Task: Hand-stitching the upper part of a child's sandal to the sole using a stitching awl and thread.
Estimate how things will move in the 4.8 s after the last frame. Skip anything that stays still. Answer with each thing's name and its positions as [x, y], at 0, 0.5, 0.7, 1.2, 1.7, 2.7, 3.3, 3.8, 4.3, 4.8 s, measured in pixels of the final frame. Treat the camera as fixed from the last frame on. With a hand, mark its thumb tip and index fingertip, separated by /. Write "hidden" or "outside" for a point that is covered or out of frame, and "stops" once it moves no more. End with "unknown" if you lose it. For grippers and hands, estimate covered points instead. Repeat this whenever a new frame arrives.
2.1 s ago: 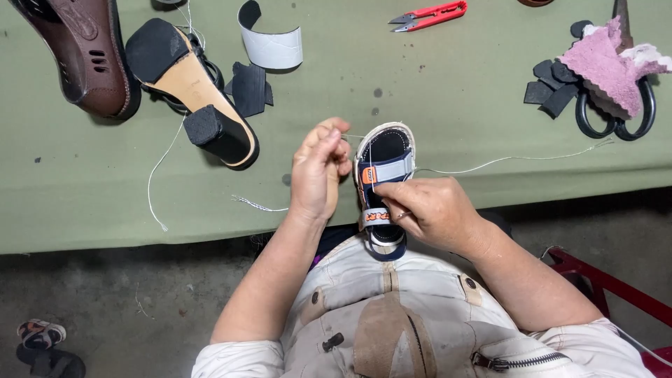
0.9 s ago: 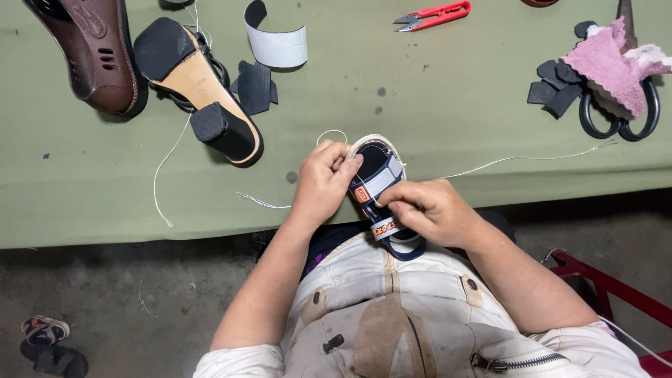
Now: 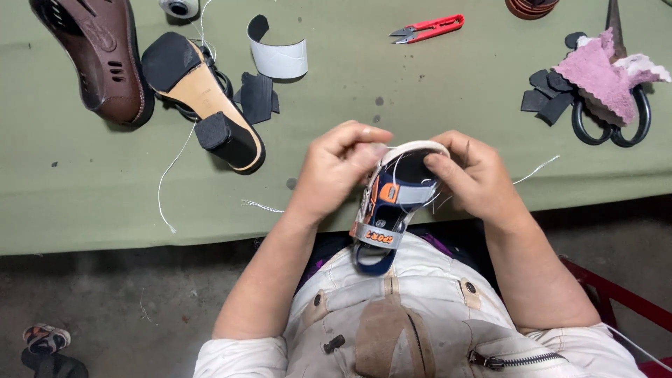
child's navy and orange sandal: [393, 205] [388, 209] [388, 202] [382, 200] [374, 184] [375, 190] [376, 190] [379, 192] stops
wooden-handled stitching awl: hidden [452, 189] [442, 197] [439, 205] [521, 190] [400, 161] [395, 157] [394, 156] [393, 157] [397, 167]
long white stitching thread: [397, 152] [394, 148] [392, 143] [385, 149] [407, 142] [379, 137] stops
left hand: [384, 148]/[390, 139] [331, 148]/[313, 129] [388, 181]/[382, 158] [379, 207]/[369, 154] [372, 178]/[358, 140] [373, 188]/[362, 148] [373, 186]/[356, 136] [377, 183]/[359, 136] [380, 180]/[362, 143] [382, 182]/[365, 139]
right hand: [424, 159]/[419, 158] [425, 164]/[419, 165] [427, 157]/[420, 147] [420, 165]/[415, 157] [509, 137]/[495, 137] [406, 179]/[401, 161] [406, 170]/[404, 164] [403, 166]/[399, 162] [403, 172]/[393, 157] [395, 174]/[394, 160]

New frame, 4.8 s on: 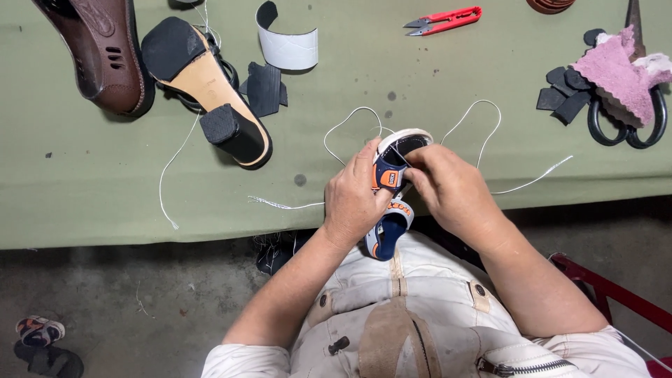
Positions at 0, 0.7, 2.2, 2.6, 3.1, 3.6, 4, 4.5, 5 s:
child's navy and orange sandal: [394, 192] [394, 194] [383, 204] [384, 204] [384, 207] stops
wooden-handled stitching awl: [408, 166] [423, 181] [416, 192] [417, 192] [409, 187] stops
long white stitching thread: [388, 132] [388, 132] [370, 151] [375, 151] [382, 156] stops
left hand: [392, 181]/[376, 136] [389, 184]/[377, 145] [355, 151]/[354, 150] [368, 155]/[365, 156] [378, 157]/[386, 155] [378, 160]/[385, 163] [381, 164]/[383, 173] [381, 164]/[380, 174] [379, 166]/[381, 165]
right hand: [406, 173]/[405, 158] [428, 183]/[424, 182] [411, 202]/[418, 187] [415, 205]/[411, 181] [406, 195]/[412, 184] [403, 198]/[405, 190] [405, 199]/[404, 189] [403, 196]/[401, 167] [406, 193]/[391, 158]

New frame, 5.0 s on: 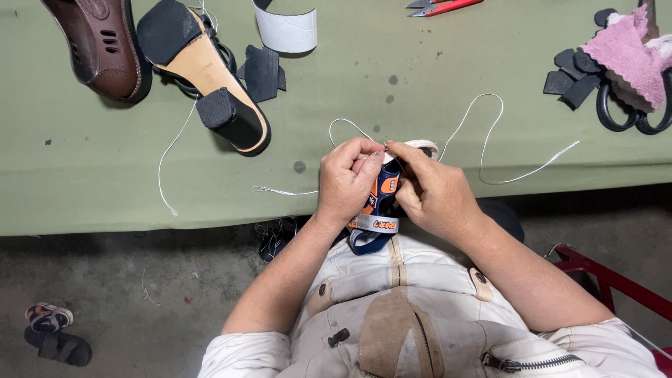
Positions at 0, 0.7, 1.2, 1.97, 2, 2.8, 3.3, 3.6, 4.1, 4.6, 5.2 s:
child's navy and orange sandal: [383, 197] [382, 198] [383, 198] [374, 206] [374, 206] [373, 208] stops
wooden-handled stitching awl: [406, 176] [406, 176] [408, 175] [406, 181] [406, 181] [409, 184] [434, 211] stops
left hand: [379, 152]/[381, 152] [380, 152]/[383, 150] [382, 152]/[385, 150] [381, 164]/[392, 139] [381, 165]/[393, 138] [379, 164]/[382, 148] [384, 159]/[387, 142] [379, 154]/[386, 145] [383, 160]/[388, 149] [383, 163]/[390, 146] [379, 160]/[380, 162]
right hand: [407, 181]/[391, 144] [405, 184]/[393, 146] [409, 185]/[392, 149] [410, 190]/[404, 124] [410, 190]/[405, 124] [406, 187]/[389, 157] [409, 186]/[388, 156] [408, 186]/[398, 147] [406, 189]/[392, 155] [405, 189]/[382, 161] [409, 191]/[392, 146]

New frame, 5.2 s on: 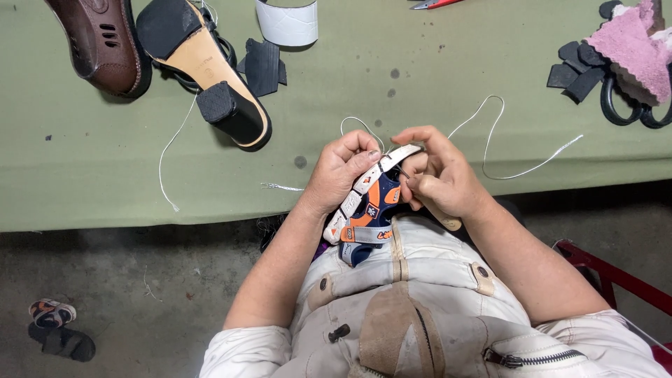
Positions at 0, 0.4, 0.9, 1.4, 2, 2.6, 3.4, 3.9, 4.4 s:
child's navy and orange sandal: [371, 205] [370, 206] [371, 204] [373, 201] [371, 202] [372, 202] [437, 229] [482, 219] [472, 183]
wooden-handled stitching awl: [436, 208] [434, 209] [419, 187] [414, 183] [412, 185] [414, 182] hidden hidden hidden
long white stitching thread: [382, 147] [382, 151] [369, 154] [363, 153] [370, 145] [371, 152] [449, 171] [471, 100] [471, 100]
left hand: [381, 153]/[382, 155] [376, 157]/[376, 159] [369, 158]/[368, 160] [362, 160]/[360, 166] [356, 138]/[356, 143] [358, 154]/[354, 163] [434, 180]/[453, 184] [496, 246]/[497, 185] [471, 182]/[485, 144]
right hand: [411, 185]/[394, 139] [406, 184]/[406, 148] [407, 196]/[418, 144] [406, 188]/[406, 172] [408, 187]/[400, 167] [407, 188]/[397, 164] [474, 209]/[478, 214] [508, 211]/[510, 215] [499, 166]/[493, 172]

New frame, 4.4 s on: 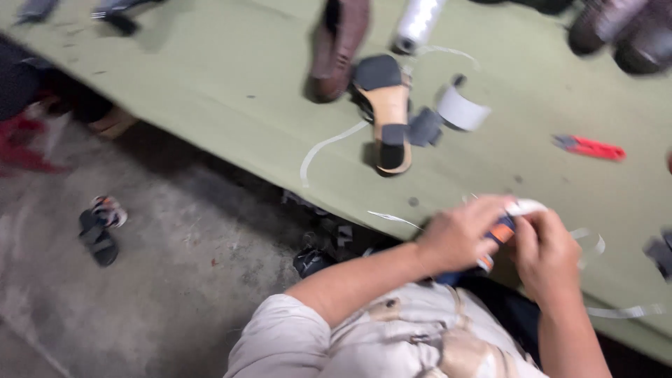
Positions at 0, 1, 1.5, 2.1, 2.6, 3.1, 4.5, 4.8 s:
child's navy and orange sandal: [496, 236] [401, 214] [400, 215] [400, 216] [399, 217] [401, 218] [388, 242] [387, 242]
wooden-handled stitching awl: hidden hidden hidden hidden hidden [420, 193] [422, 210] [419, 210]
long white stitching thread: [588, 239] [588, 239] [588, 239] [588, 239] [588, 239] [588, 239] [398, 167] [408, 170]
left hand: [495, 236]/[510, 201] [395, 190]/[395, 165] [393, 191]/[398, 171] [396, 192]/[398, 168] [400, 194]/[395, 172] [394, 192]/[399, 169] [402, 192]/[402, 188] [401, 193]/[400, 187]
right hand: [522, 223]/[517, 227] [413, 185]/[416, 186] [409, 178]/[416, 186] [409, 184]/[417, 169] [415, 184]/[402, 162] [421, 194]/[429, 145] [425, 210]/[409, 172] [420, 212]/[413, 190]

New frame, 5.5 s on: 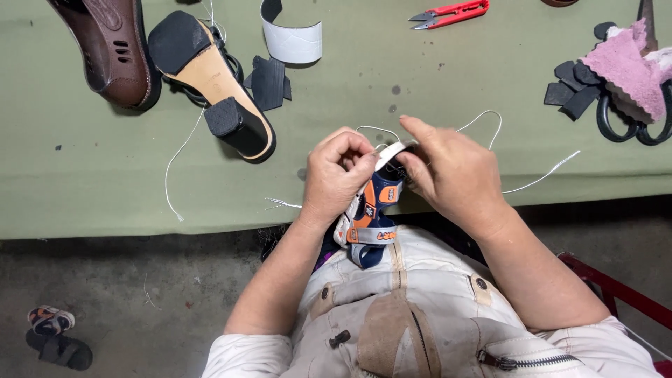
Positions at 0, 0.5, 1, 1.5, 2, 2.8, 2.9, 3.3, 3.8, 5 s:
wooden-handled stitching awl: [415, 189] [428, 205] [426, 208] [425, 206] [424, 208] [421, 208] [421, 208] [422, 207] [415, 212] hidden
long white stitching thread: [388, 132] [378, 153] [376, 157] [376, 158] [379, 162] [382, 157] [381, 158] [380, 152] [379, 152] [370, 172]
left hand: [375, 154]/[373, 156] [372, 159]/[369, 159] [367, 167]/[365, 164] [367, 166]/[365, 165] [370, 173]/[366, 176] [370, 161]/[369, 157] [373, 164]/[369, 158] [380, 169]/[391, 157] [371, 165]/[372, 162] [355, 168]/[359, 168]
right hand: [403, 156]/[401, 120] [387, 145]/[386, 153] [386, 154]/[386, 158] [381, 156]/[383, 159] [389, 161]/[392, 165] [392, 145]/[394, 149] [391, 145]/[393, 150] [387, 147]/[389, 150] [396, 168]/[415, 152] [399, 210]/[372, 189]

